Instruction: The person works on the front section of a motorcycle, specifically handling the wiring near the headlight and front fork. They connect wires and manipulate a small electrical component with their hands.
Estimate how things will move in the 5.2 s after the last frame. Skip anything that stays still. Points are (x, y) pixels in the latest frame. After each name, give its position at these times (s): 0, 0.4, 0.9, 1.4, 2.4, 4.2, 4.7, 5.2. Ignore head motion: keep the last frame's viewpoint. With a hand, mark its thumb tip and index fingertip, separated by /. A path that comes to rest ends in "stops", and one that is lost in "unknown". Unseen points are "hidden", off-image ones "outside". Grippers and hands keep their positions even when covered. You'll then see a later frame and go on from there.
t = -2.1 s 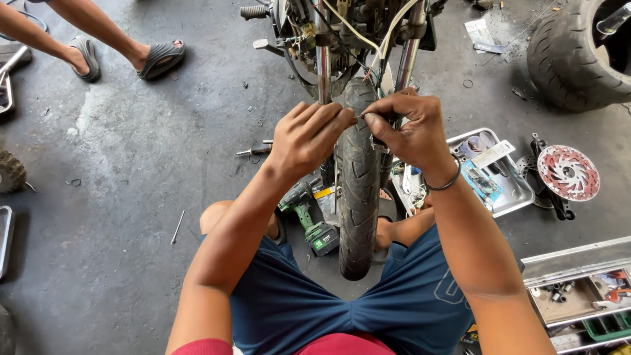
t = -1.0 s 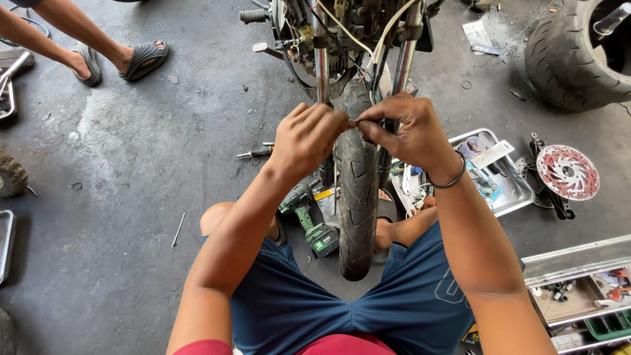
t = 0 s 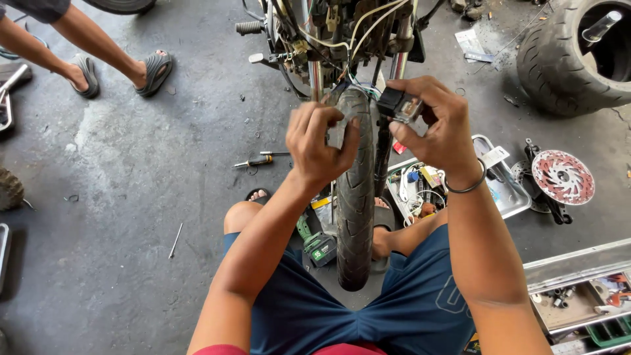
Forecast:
black relay with wired connector: (398, 105) (397, 43) (357, 19) (366, 19) (319, 16) (312, 21) (306, 19) (327, 26)
left hand: (358, 114)/(348, 117) (372, 73)/(364, 48) (346, 56)/(343, 41) (354, 58)/outside (334, 30)/outside (329, 33)/outside (329, 37)/outside (346, 40)/outside
right hand: (388, 121)/(388, 87) (397, 58)/(389, 65) outside/(361, 1) (320, 21)/(336, 8) (371, 31)/(366, 44) unknown

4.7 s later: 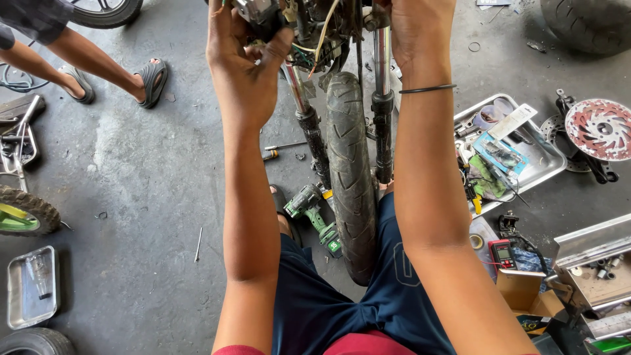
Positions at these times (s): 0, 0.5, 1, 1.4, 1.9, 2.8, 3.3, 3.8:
black relay with wired connector: (258, 14) (281, 19) (275, 16) (275, 15) (287, 30) (303, 9) (307, 8) hidden
left hand: (289, 30)/outside (307, 31)/outside (303, 23)/outside (302, 27)/outside (315, 31)/(290, 33) (202, 23)/(223, 29) (248, 1)/(238, 37) unknown

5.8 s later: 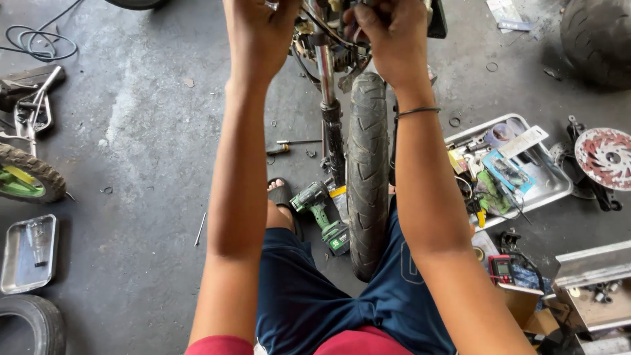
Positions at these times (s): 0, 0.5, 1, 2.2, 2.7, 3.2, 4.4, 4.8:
length of cream wire: hidden (510, 190) (455, 188) (534, 293) (406, 342) (362, 326) (432, 271) (495, 293)
yellow-handled wire stripper: (477, 211) (477, 211) (477, 211) (477, 211) (477, 211) (477, 211) (491, 205) (485, 232)
right hand: (357, 2)/outside (384, 24)/(391, 17) (435, 200)/(439, 209) (610, 261)/(604, 255) (473, 354)/(472, 350) outside (482, 209)/(491, 204) (472, 297)/(454, 280)

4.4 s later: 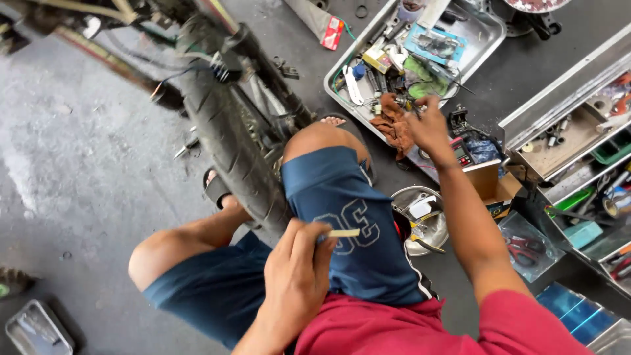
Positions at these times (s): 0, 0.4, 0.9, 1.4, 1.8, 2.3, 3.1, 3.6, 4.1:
length of cream wire: (343, 234) (380, 259) (342, 274) (344, 262) (340, 246) outside (340, 266) outside outside
yellow-handled wire stripper: (414, 106) (397, 156) (343, 307) (347, 286) (344, 273) (303, 286) (539, 161) (434, 268) (282, 316)
left hand: (330, 238)/(330, 229) (369, 272)/(366, 261) (326, 302)/(328, 289) (324, 295)/(326, 285) (327, 283)/(325, 271) (259, 280)/(272, 265) outside outside (230, 332)/(228, 329)
right hand: (410, 113)/(418, 103) (364, 269)/(345, 254) (336, 279)/(320, 273) (340, 264)/(337, 268) (342, 253)/(337, 258) (279, 283)/(282, 276) (585, 133)/(578, 147) (438, 266)/(440, 261) (282, 288)/(271, 278)

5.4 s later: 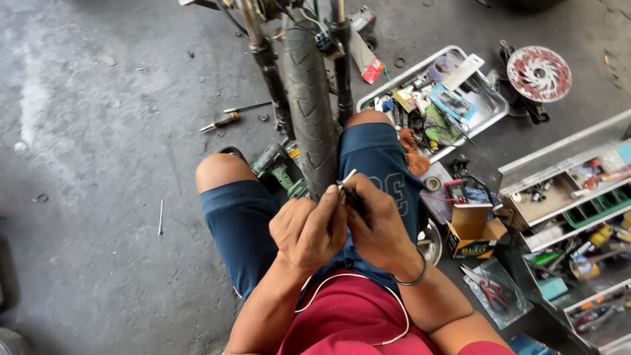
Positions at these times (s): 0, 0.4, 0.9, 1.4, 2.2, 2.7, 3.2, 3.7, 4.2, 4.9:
length of cream wire: (345, 275) (340, 268) (296, 264) (283, 265) (267, 283) (278, 282) (237, 208) (243, 117) (214, 80) (216, 68)
yellow-handled wire stripper: (353, 199) (444, 140) hidden hidden hidden hidden hidden hidden hidden hidden
left hand: (336, 195)/(338, 191) (312, 190)/(309, 187) (307, 163)/(307, 158) (314, 168)/(318, 169) (288, 194)/(265, 153) (282, 181)/(260, 166) (248, 108)/(240, 142) outside outside outside
right hand: (344, 194)/(341, 202) (439, 118)/(421, 137) (428, 100)/(441, 97) (342, 166)/(336, 172) (303, 166)/(300, 164) (305, 171)/(305, 168) (274, 117)/(261, 115) outside outside outside

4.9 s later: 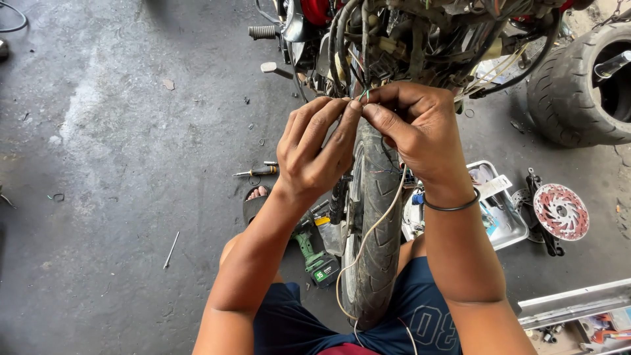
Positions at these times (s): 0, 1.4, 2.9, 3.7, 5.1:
length of cream wire: (359, 251) (375, 264) (356, 262) (354, 262) (357, 267)
left hand: (351, 111)/(359, 106) (365, 103)/(375, 102) (367, 102)/(371, 104) (345, 109)/(351, 101) (348, 100)/(351, 85)
right hand: (366, 103)/(363, 102) (375, 99)/(372, 103) (378, 115)/(377, 99) (363, 108)/(354, 94) (369, 81)/(360, 88)

